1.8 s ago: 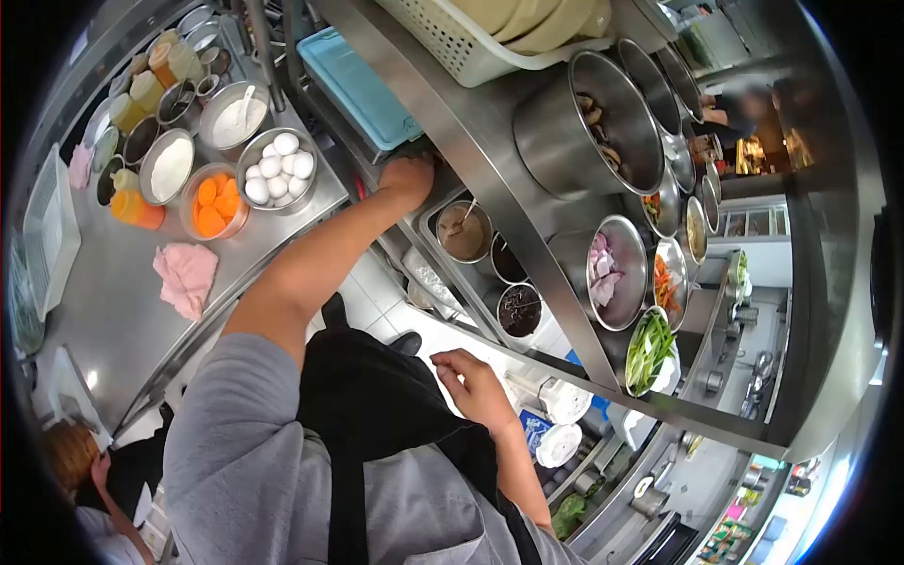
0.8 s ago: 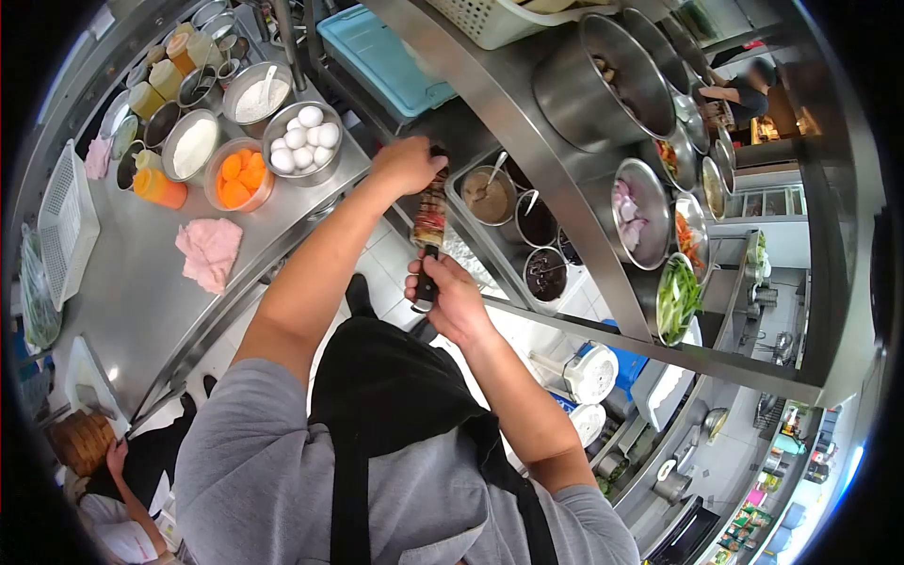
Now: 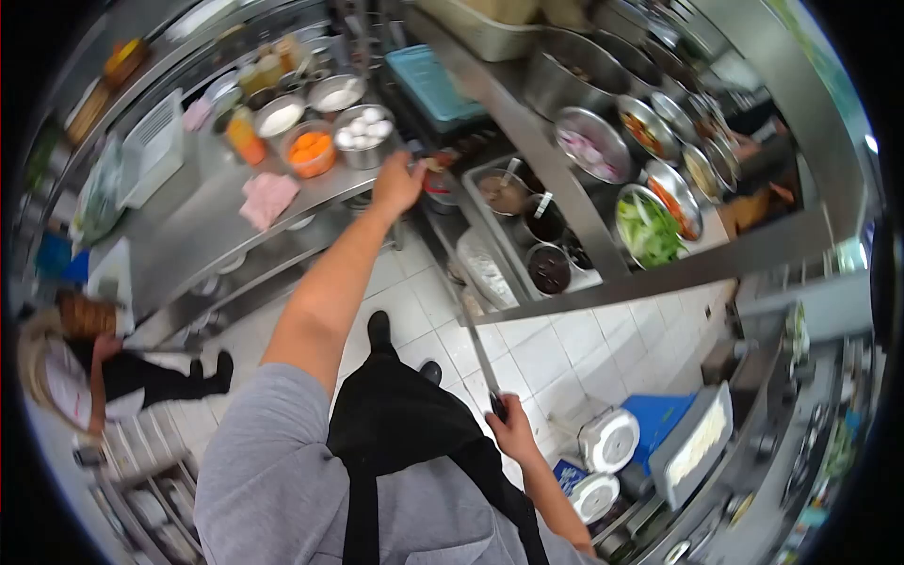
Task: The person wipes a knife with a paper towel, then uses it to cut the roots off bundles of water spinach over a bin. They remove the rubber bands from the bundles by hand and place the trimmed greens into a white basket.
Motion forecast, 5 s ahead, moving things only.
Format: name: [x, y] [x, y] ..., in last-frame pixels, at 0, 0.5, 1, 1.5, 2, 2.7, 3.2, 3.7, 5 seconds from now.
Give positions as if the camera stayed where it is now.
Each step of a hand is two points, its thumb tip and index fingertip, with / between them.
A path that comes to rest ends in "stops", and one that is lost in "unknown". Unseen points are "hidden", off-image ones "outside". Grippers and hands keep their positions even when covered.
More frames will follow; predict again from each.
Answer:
black-handled kitchen knife: [484, 364] [400, 365] [236, 394] [268, 450] [289, 436] [278, 438] [294, 442] [289, 434] [304, 453]
patterned knife sheath: [442, 160] [461, 157] [461, 157] hidden hidden hidden hidden hidden hidden
white paper towel: hidden [196, 16] [196, 16] [196, 16] [183, 26] [190, 24] [196, 18] [179, 28] hidden
left hand: [420, 163]/[407, 157] [301, 445]/[305, 455] [257, 396]/[277, 393] [278, 462]/[283, 469] [321, 446]/[323, 453] [295, 441]/[305, 448] [313, 445]/[327, 452] [294, 433]/[305, 446] [325, 455]/[338, 457]
right hand: [485, 414]/[498, 401] [430, 397]/[437, 377] [261, 436]/[256, 414] [131, 83]/[140, 66] [179, 23]/[190, 15] [188, 15]/[200, 9] [197, 12]/[202, 9] [183, 18]/[187, 15] unknown

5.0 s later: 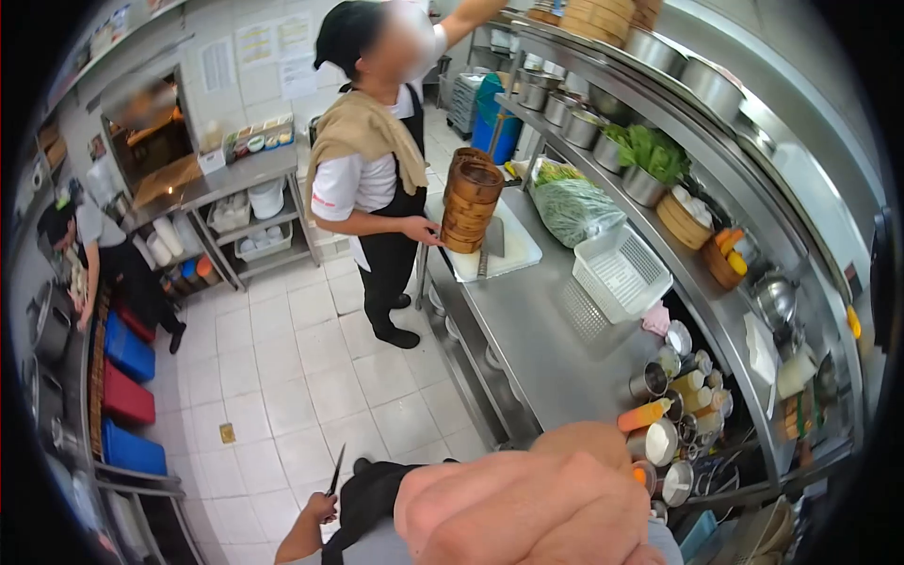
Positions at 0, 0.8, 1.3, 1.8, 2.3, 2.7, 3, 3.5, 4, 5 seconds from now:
black-handled kitchen knife: [336, 475] [253, 417] [215, 344] [237, 248] [303, 180] [337, 155] [355, 156] [386, 145] [419, 139] [457, 134]
white paper towel: hidden [179, 327] [219, 191] [269, 154] [283, 115] [298, 80] [309, 58] [339, 53] [447, 89] [495, 208]
left hand: [337, 497]/[336, 509] [256, 436]/[256, 448] [220, 356]/[221, 364] [229, 258]/[224, 265] [284, 189]/[279, 194] [318, 159]/[313, 162] [337, 157]/[334, 159] [368, 146]/[363, 149] [406, 139]/[401, 142] [450, 131]/[443, 131]
right hand: [721, 543]/outside [172, 266]/[164, 281] [218, 172]/[209, 173] [269, 135]/[262, 134] [267, 64]/[264, 63] [305, 37]/[298, 45] [321, 38]/[320, 43] [355, 35]/[352, 37] [445, 74]/[447, 71] [504, 189]/[499, 195]

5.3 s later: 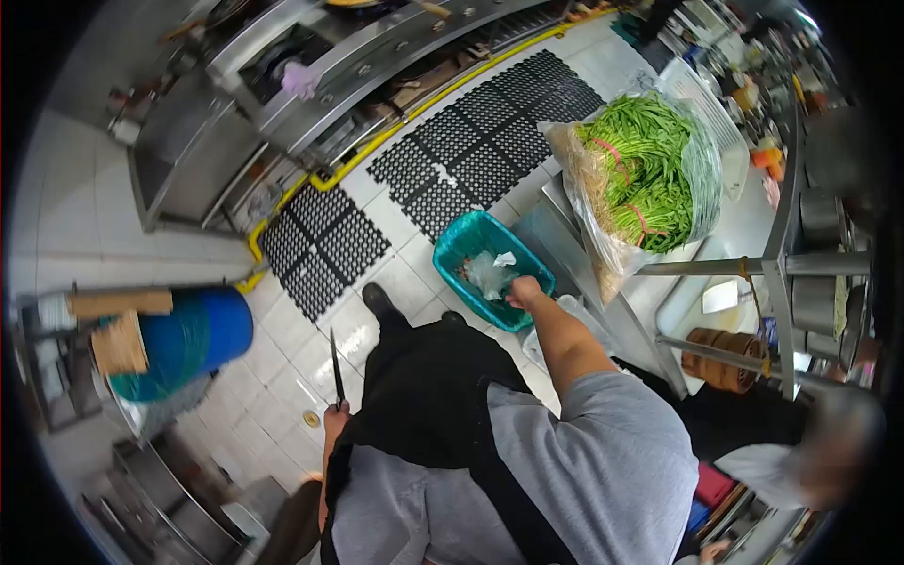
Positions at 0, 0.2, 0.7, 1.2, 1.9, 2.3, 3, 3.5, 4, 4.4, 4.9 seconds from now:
black-handled kitchen knife: [338, 376] [326, 290] [474, 100] [621, 106] [584, 207] [541, 200] [384, 300] [419, 320] [487, 242] [463, 278] [495, 246]
bundle of water spinach: hidden hidden [631, 146] [631, 146] [638, 151] [659, 148] [519, 219] [458, 215] [453, 213] [464, 214] [474, 207]
left hand: [345, 398]/[345, 410] [325, 316]/[324, 324] [430, 150]/[432, 145] [554, 97]/[571, 99] [613, 127]/[633, 153] [642, 120]/[664, 152] [510, 211]/[534, 264] [476, 239]/[469, 255] [470, 235]/[465, 247] [484, 236]/[479, 248] [469, 241]/[477, 243]
right hand: [509, 280]/[508, 280] [467, 273]/[471, 275] [430, 119]/[422, 135] [579, 124]/[574, 136] [539, 167]/[528, 175] [511, 146]/[501, 149] [392, 289]/[379, 288] [380, 304]/[368, 305] [460, 260]/[457, 268] [442, 287]/[436, 294] [471, 263]/[464, 270]

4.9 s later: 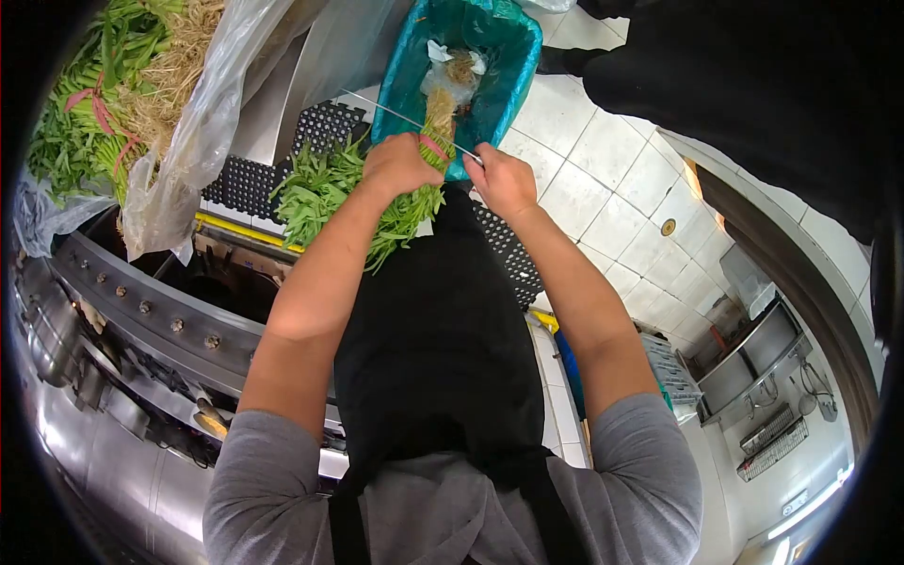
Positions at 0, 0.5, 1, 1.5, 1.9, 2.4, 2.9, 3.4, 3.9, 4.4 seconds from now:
black-handled kitchen knife: [421, 129] [503, 146] [414, 104] [507, 155] [523, 174] [509, 162] [413, 269] [417, 322] [502, 174] [386, 107]
bundle of water spinach: [374, 191] [382, 185] [418, 220] [406, 218] [255, 310] hidden hidden hidden hidden hidden
left hand: [434, 177]/[428, 155] [430, 163]/[422, 140] [402, 163]/[428, 152] [375, 168]/[420, 152] [197, 321]/[240, 249] unknown
right hand: [469, 158]/[484, 162] [533, 186]/[543, 193] [464, 153]/[473, 153] [533, 198]/[543, 202] [544, 219]/[556, 231] [527, 225]/[543, 239] [397, 338]/[411, 349] [382, 369]/[384, 377] [460, 303]/[469, 293] [430, 287]/[457, 270]

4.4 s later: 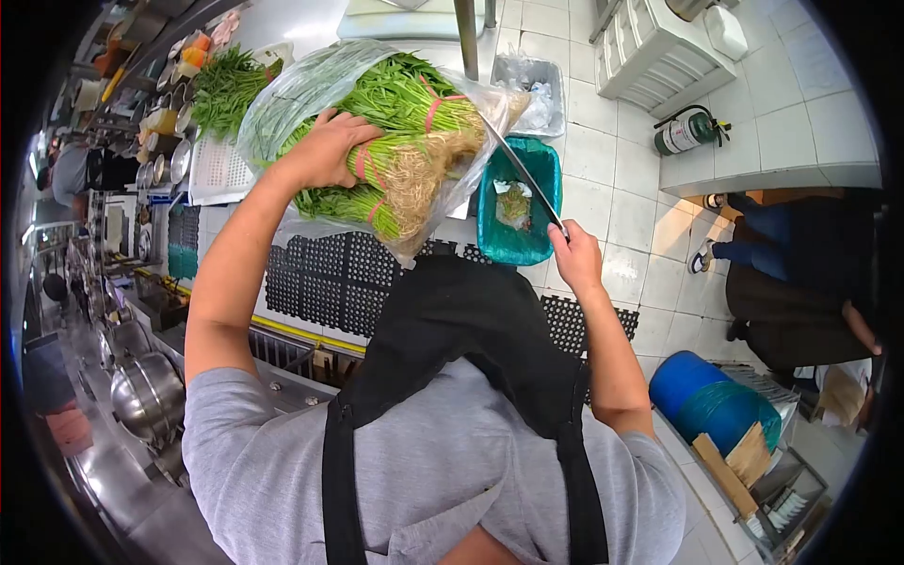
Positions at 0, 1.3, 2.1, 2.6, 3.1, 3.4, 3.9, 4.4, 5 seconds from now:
black-handled kitchen knife: [525, 175] [622, 225] [525, 207] [542, 219] [533, 212] [551, 215] [530, 204] [558, 211] [570, 199]
bundle of water spinach: [353, 161] [592, 196] [520, 258] [513, 255] [502, 249] [503, 252] [523, 245] [462, 304] [178, 206]
pink rubber band: [362, 161] [627, 156] [530, 219] [522, 220] [525, 218] [516, 220] [517, 203] [472, 263] [185, 152]
left hand: [350, 179]/[379, 133] [632, 185]/[633, 145] [528, 221]/[532, 234] [526, 224]/[528, 230] [531, 229]/[513, 223] [522, 227]/[513, 221] [512, 206]/[526, 207] [466, 273]/[476, 267] [181, 188]/[189, 164]
right hand: [552, 226]/[558, 231] [637, 252]/[638, 260] [559, 217]/[566, 219] [571, 231]/[578, 233] [563, 225]/[569, 227] [576, 231]/[583, 235] [560, 220]/[566, 223] [580, 232]/[588, 239] [586, 228]/[596, 237]

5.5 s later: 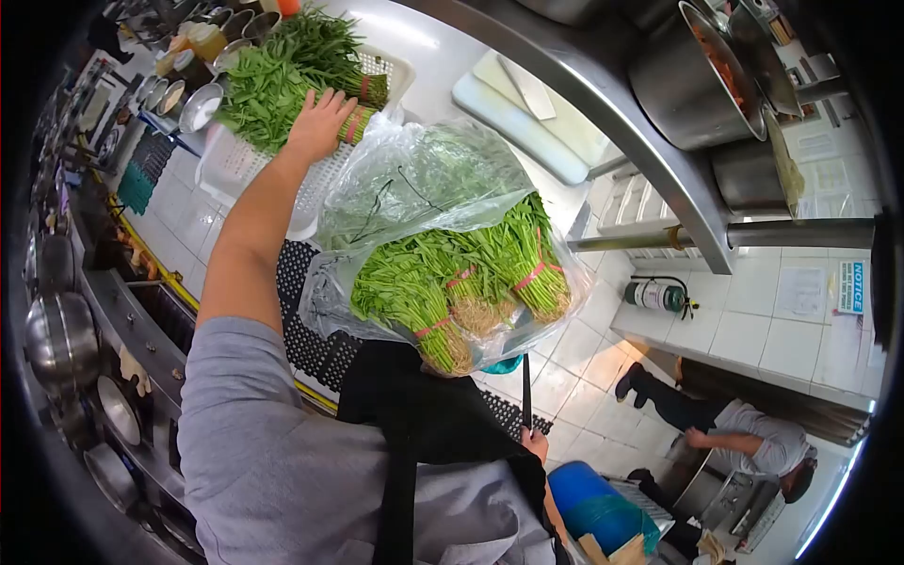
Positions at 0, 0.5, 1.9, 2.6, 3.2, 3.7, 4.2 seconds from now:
black-handled kitchen knife: [527, 395] [540, 394] [466, 315] [301, 182] [297, 154] [305, 152] [301, 158]
bundle of water spinach: [290, 107] [275, 100] [232, 92] [250, 86] stops
pink rubber band: [352, 127] [352, 124] hidden [350, 122] [353, 104] [356, 99] hidden
left hand: [330, 138]/[353, 99] [336, 122]/[349, 81] [344, 124]/[347, 116] [354, 103]/[354, 102] [353, 100]/[354, 100] [355, 93]/[354, 95] [372, 59]/[370, 65]
right hand: [526, 425]/[527, 436] [532, 431]/[534, 440] [455, 380]/[457, 383] [259, 239]/[265, 246] [272, 181]/[273, 194] [277, 181]/[281, 194] [275, 190]/[276, 201]

